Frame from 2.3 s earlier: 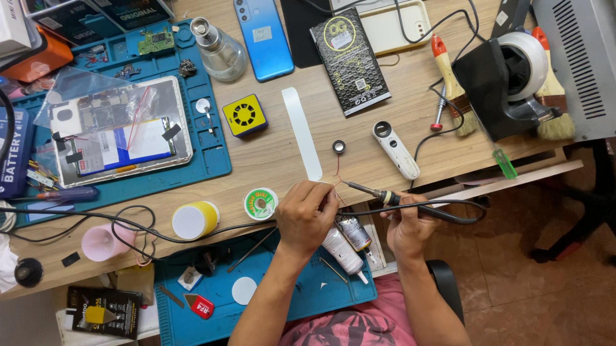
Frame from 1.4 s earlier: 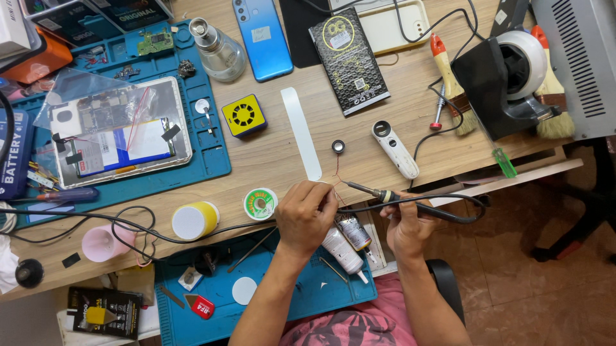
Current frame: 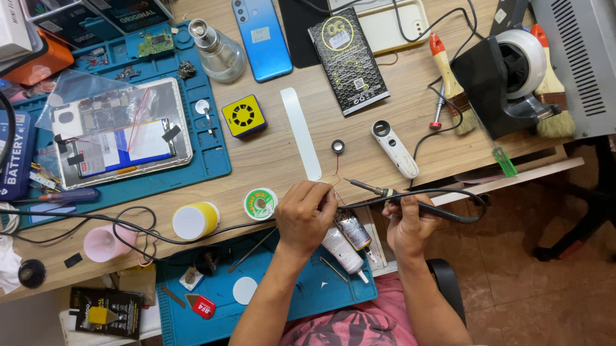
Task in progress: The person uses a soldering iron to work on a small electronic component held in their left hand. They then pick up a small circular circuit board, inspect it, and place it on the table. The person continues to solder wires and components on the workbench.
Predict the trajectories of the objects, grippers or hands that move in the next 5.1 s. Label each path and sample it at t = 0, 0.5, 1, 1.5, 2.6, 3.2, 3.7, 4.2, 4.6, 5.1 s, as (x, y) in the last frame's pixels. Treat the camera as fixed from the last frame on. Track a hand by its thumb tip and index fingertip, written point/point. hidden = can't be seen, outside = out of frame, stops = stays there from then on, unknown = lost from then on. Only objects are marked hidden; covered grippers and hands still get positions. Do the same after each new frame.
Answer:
soldering iron: (401, 197) (402, 197) (400, 199) (402, 197) (468, 258) (405, 211) (403, 202) (400, 200) stops
left hand: (328, 188)/(331, 190) (328, 188)/(331, 188) (328, 186)/(331, 188) (325, 186)/(329, 187) (320, 201)/(322, 202) (329, 188)/(331, 190) stops
right hand: (407, 193)/(400, 192) (407, 194)/(400, 190) (406, 194)/(398, 197) (407, 194)/(400, 193) (497, 268)/(470, 254) (411, 206)/(403, 202) (408, 196)/(402, 193) stops

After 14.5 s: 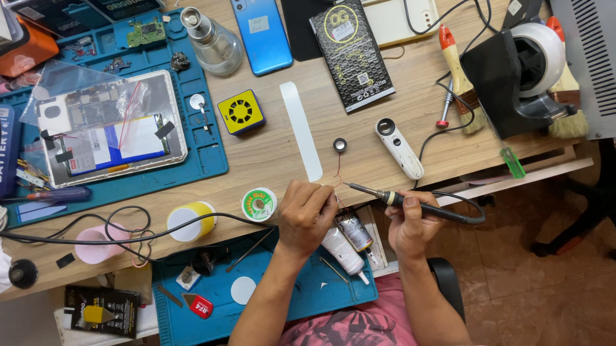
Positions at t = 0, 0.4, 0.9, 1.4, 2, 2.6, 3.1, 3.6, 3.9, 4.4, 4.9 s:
left hand: (328, 189)/(332, 192) (328, 188)/(331, 192) (329, 188)/(332, 192) (329, 189)/(332, 192) (329, 189)/(332, 192) (329, 189)/(332, 192) (329, 189)/(332, 192) (329, 188)/(332, 191) (329, 189)/(331, 191) (329, 191)/(331, 192) (306, 230)/(291, 200)
right hand: (412, 196)/(402, 193) (412, 196)/(402, 193) (412, 196)/(402, 194) (412, 195)/(402, 194) (411, 195)/(402, 194) (412, 195)/(402, 193) (413, 194)/(405, 190) (414, 194)/(405, 191) (413, 194)/(404, 192) (415, 195)/(405, 193) (420, 206)/(409, 202)

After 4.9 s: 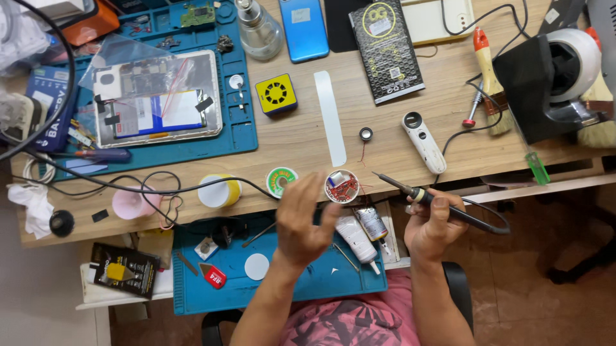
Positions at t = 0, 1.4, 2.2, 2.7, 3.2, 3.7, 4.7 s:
green-labelled solder wire spool: (281, 181) (330, 150) (319, 149) (319, 149) (317, 144) (315, 146) (311, 150)
left hand: (332, 200)/(321, 170) (337, 170)/(344, 155) (352, 178)/(350, 178) (341, 169)/(336, 172) (331, 164)/(333, 164) (335, 171)/(332, 168) (330, 168)/(325, 169)
right hand: (442, 197)/(431, 193) (451, 198)/(440, 193) (447, 195)/(434, 191) (445, 192)/(431, 188) (448, 195)/(435, 193) (455, 197)/(443, 193) (453, 198)/(441, 193)

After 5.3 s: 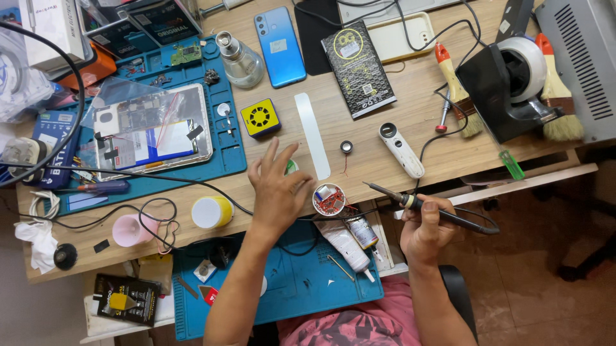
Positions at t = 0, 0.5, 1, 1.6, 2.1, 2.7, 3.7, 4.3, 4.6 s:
soldering iron: (420, 205) (422, 204) (422, 203) (424, 203) (425, 205) (401, 182) (382, 167) stops
left hand: (310, 177)/(306, 179) (314, 166)/(311, 168) (321, 165)/(323, 162) (331, 189)/(331, 188) (344, 208)/(341, 204) (318, 178)/(317, 183) (318, 174)/(318, 178) stops
right hand: (432, 199)/(421, 196) (433, 199)/(422, 196) (433, 200)/(423, 197) (438, 201)/(427, 199) (438, 201)/(427, 199) (405, 175)/(398, 174) (377, 157)/(375, 161) stops

